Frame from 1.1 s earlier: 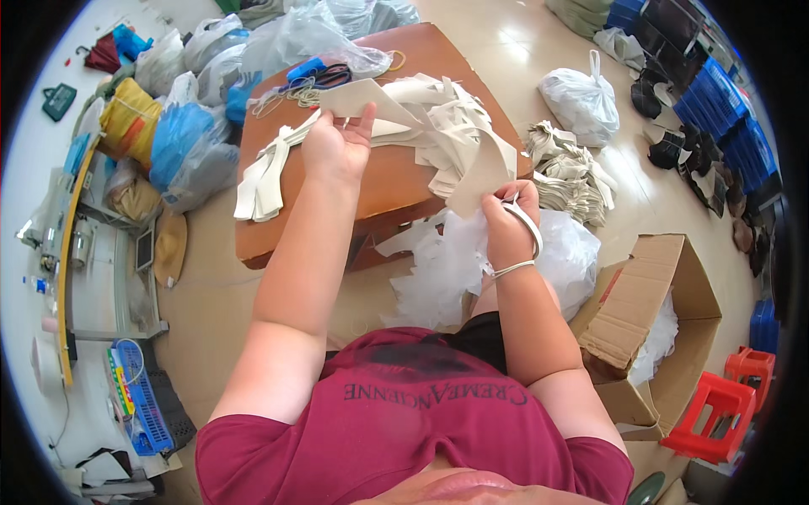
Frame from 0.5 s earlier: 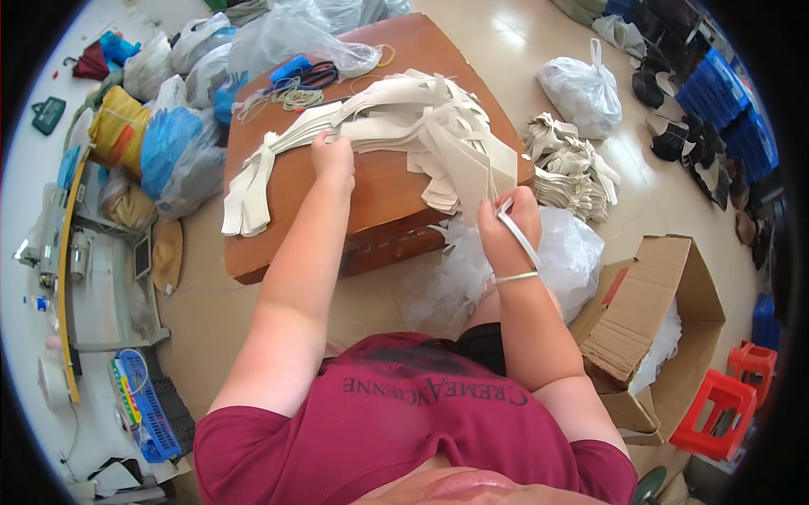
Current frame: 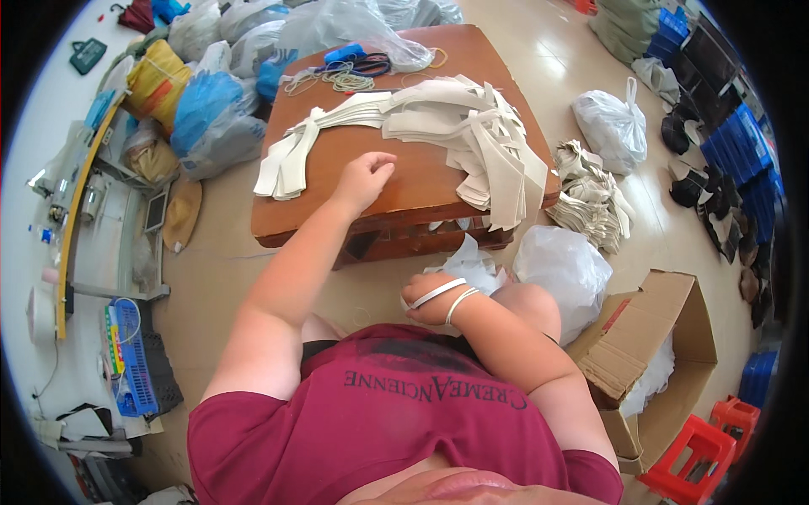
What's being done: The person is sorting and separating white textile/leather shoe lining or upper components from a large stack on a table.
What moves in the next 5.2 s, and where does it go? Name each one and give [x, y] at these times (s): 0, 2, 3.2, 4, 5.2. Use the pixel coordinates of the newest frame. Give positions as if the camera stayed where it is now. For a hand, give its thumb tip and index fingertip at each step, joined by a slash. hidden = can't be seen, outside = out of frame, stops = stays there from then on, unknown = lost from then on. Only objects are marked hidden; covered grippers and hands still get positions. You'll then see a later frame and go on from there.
cream strappy shoe upper piece: hidden [278, 98] [385, 295] [362, 325] [377, 321]
cream strappy shoe upper piece: hidden [276, 103] [385, 298] [360, 330] [378, 324]
left hand: [390, 166]/[392, 159] [263, 116]/[268, 124] [359, 295]/[366, 273] [349, 323]/[358, 290] [373, 338]/[374, 294]
right hand: [406, 309]/[412, 296] [373, 295]/[380, 283] [382, 327]/[377, 316] [372, 352]/[400, 353] [376, 332]/[392, 336]

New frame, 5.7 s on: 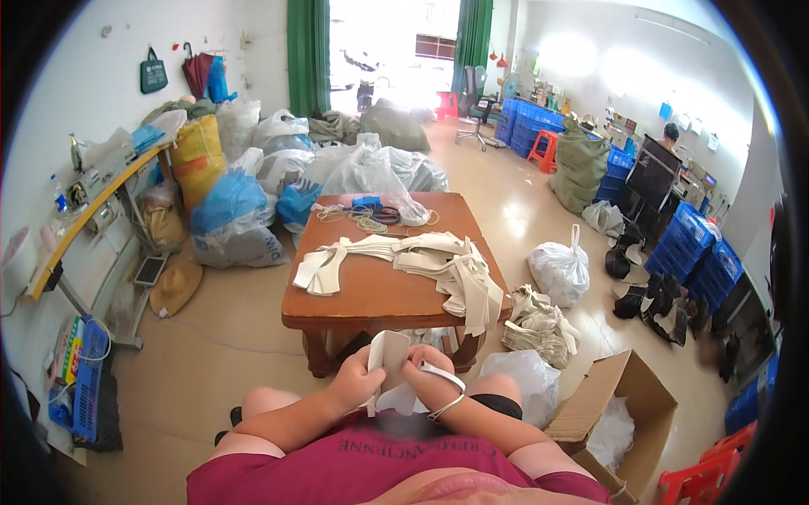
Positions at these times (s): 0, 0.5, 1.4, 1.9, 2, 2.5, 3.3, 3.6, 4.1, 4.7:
cream strappy shoe upper piece: [389, 356] [410, 350] [263, 298] [351, 265] [379, 273] [391, 378] [385, 388] [407, 367] [406, 368] [429, 338]
cream strappy shoe upper piece: [393, 356] [418, 339] [431, 351] [390, 385] [382, 391] [425, 350] [391, 393] [409, 365] [408, 366] [432, 337]
left hand: [385, 368]/[391, 350] [364, 337]/[373, 324] [239, 267]/[258, 253] [302, 240]/[320, 193] [327, 246]/[341, 194] [331, 379]/[369, 357] [355, 359]/[373, 339] [377, 396]/[385, 393] [376, 411]/[376, 410] [403, 374]/[408, 334]
right hand: [404, 363]/[414, 367] [425, 340]/[438, 348] [440, 354]/[456, 361] [397, 385]/[408, 382] [385, 390]/[398, 387] [428, 364]/[416, 334] [393, 394]/[411, 394] [415, 354]/[421, 363] [412, 367]/[425, 367] [449, 339]/[465, 347]

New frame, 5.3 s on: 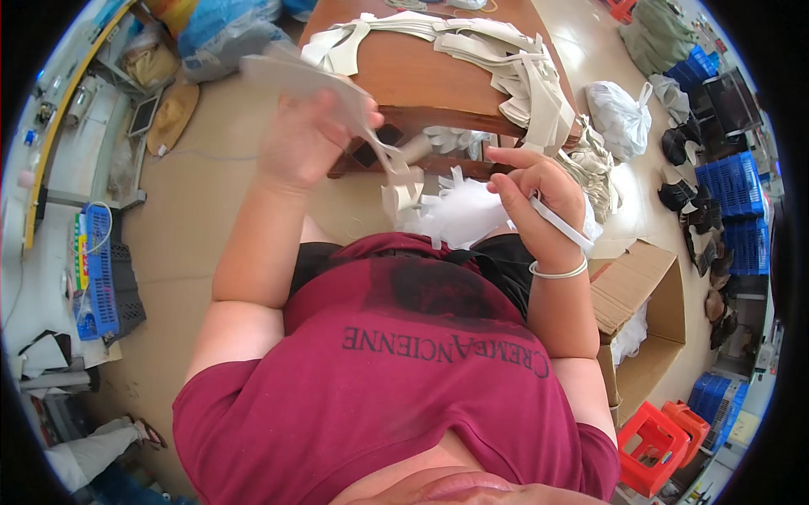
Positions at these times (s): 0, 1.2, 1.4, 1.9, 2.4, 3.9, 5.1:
cream strappy shoe upper piece: [354, 111] [424, 183] [420, 197] [434, 234] [423, 196] [416, 172] [273, 94]
cream strappy shoe upper piece: [351, 114] [424, 186] [420, 199] [434, 236] [421, 198] [419, 209] [174, 96]
translucent white backing film: hidden hidden hidden hidden hidden [440, 226] [443, 162]
left hand: [328, 103]/[354, 82] [441, 197]/[459, 181] [437, 198]/[455, 181] [430, 221]/[453, 200] [425, 197]/[435, 189] [437, 181]/[446, 180] [114, 72]/[128, 60]
right hand: [497, 182]/[518, 191] [462, 212]/[463, 201] [466, 215]/[464, 206] [471, 223]/[464, 204] [458, 203]/[461, 174] [443, 229]/[458, 181] [465, 200]/[488, 221]

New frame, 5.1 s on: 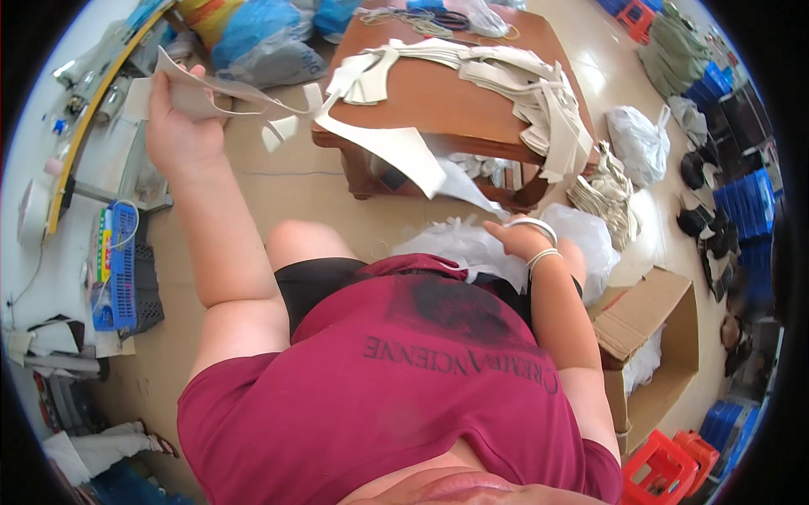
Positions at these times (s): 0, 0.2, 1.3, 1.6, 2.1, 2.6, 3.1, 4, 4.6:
cream strappy shoe upper piece: [310, 116] [294, 108] [466, 100] [527, 133] [551, 92] [560, 115] stops
cream strappy shoe upper piece: [215, 109] [201, 111] [416, 124] [426, 103] [483, 112] [436, 94] [496, 206] [489, 237] [490, 229]
translucent white backing film: [465, 187] [494, 206] hidden hidden hidden hidden hidden hidden hidden
left hand: [157, 78]/[170, 69] [143, 81]/[155, 66] [392, 41]/[414, 37] [415, 44]/[426, 42] [463, 50]/[471, 49] [429, 62]/[440, 67] [488, 207]/[503, 196] [461, 241]/[483, 235] [473, 238]/[482, 232]
right hand: [485, 225]/[506, 246] [494, 216]/[511, 238] [443, 223]/[460, 223] [525, 190]/[539, 195] [569, 136]/[581, 146] [553, 190]/[565, 200] [507, 235]/[504, 230] [502, 230]/[538, 189] [490, 246]/[491, 232]

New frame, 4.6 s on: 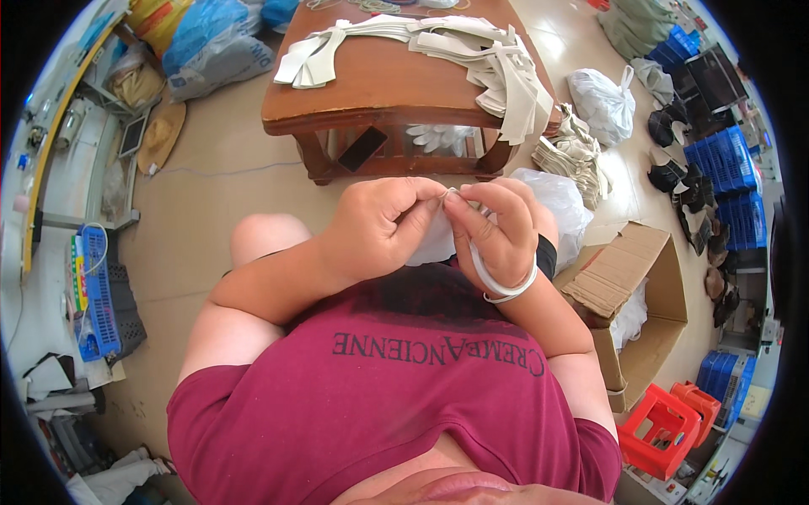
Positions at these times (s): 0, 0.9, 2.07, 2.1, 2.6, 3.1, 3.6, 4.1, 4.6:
cream strappy shoe upper piece: [449, 194] [448, 190] [450, 198] [450, 199] [443, 180] [443, 177] [428, 199] [244, 112] [153, 108]
translucent white backing film: hidden hidden hidden hidden [439, 225] [428, 228] [428, 221] [406, 210] [498, 200]
left hand: [432, 206]/[441, 198] [427, 190]/[444, 173] [429, 194]/[438, 190] [431, 196]/[439, 191] [437, 182]/[448, 177] [429, 178]/[450, 177] [422, 153]/[434, 159] [160, 72]/[160, 77] [101, 110]/[101, 96]
right hand: [452, 213]/[450, 197] [459, 205]/[462, 195] [460, 206]/[458, 197] [461, 204]/[461, 196] [453, 194]/[457, 179] [449, 200]/[448, 180] [456, 203]/[453, 188] [491, 274]/[496, 263] [543, 190]/[542, 192]

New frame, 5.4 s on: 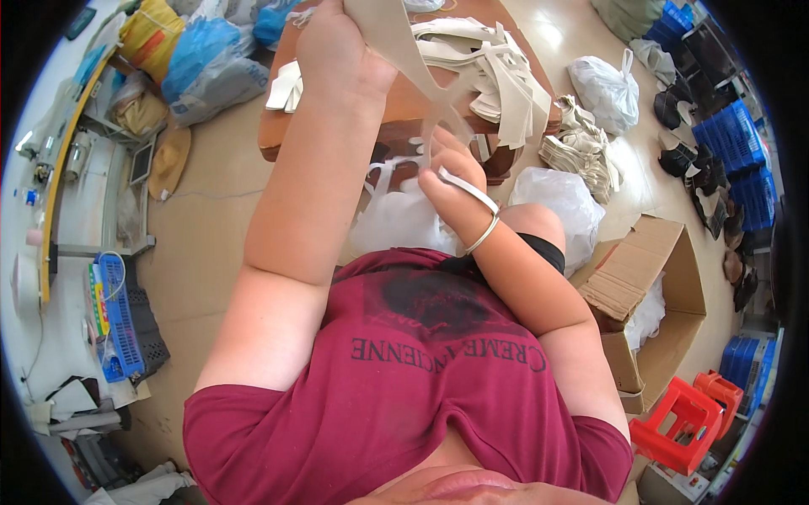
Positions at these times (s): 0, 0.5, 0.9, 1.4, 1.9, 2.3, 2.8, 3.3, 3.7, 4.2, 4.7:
cream strappy shoe upper piece: [436, 95] [493, 75] [489, 68] [498, 80] stops
small bunch of cream shoe upper pieces: hidden hidden hidden hidden [328, 46] [328, 46] [367, 35] [363, 32] [353, 24] [352, 22] [280, 11]
left hand: outside [374, 18]/[386, 14] [384, 39]/[393, 34] [433, 73]/[432, 57] [405, 109]/[412, 102] [312, 71]/[311, 69] [356, 47]/[352, 35] [343, 40]/[344, 41] [331, 41]/[328, 42] [336, 43]/[341, 35] [278, 17]/[280, 8]
right hand: [426, 167]/[431, 172] [505, 135]/[511, 143] [517, 101]/[527, 110] [529, 108]/[546, 120] [415, 224]/[410, 219] [385, 229]/[389, 228] [383, 217]/[388, 214] stops

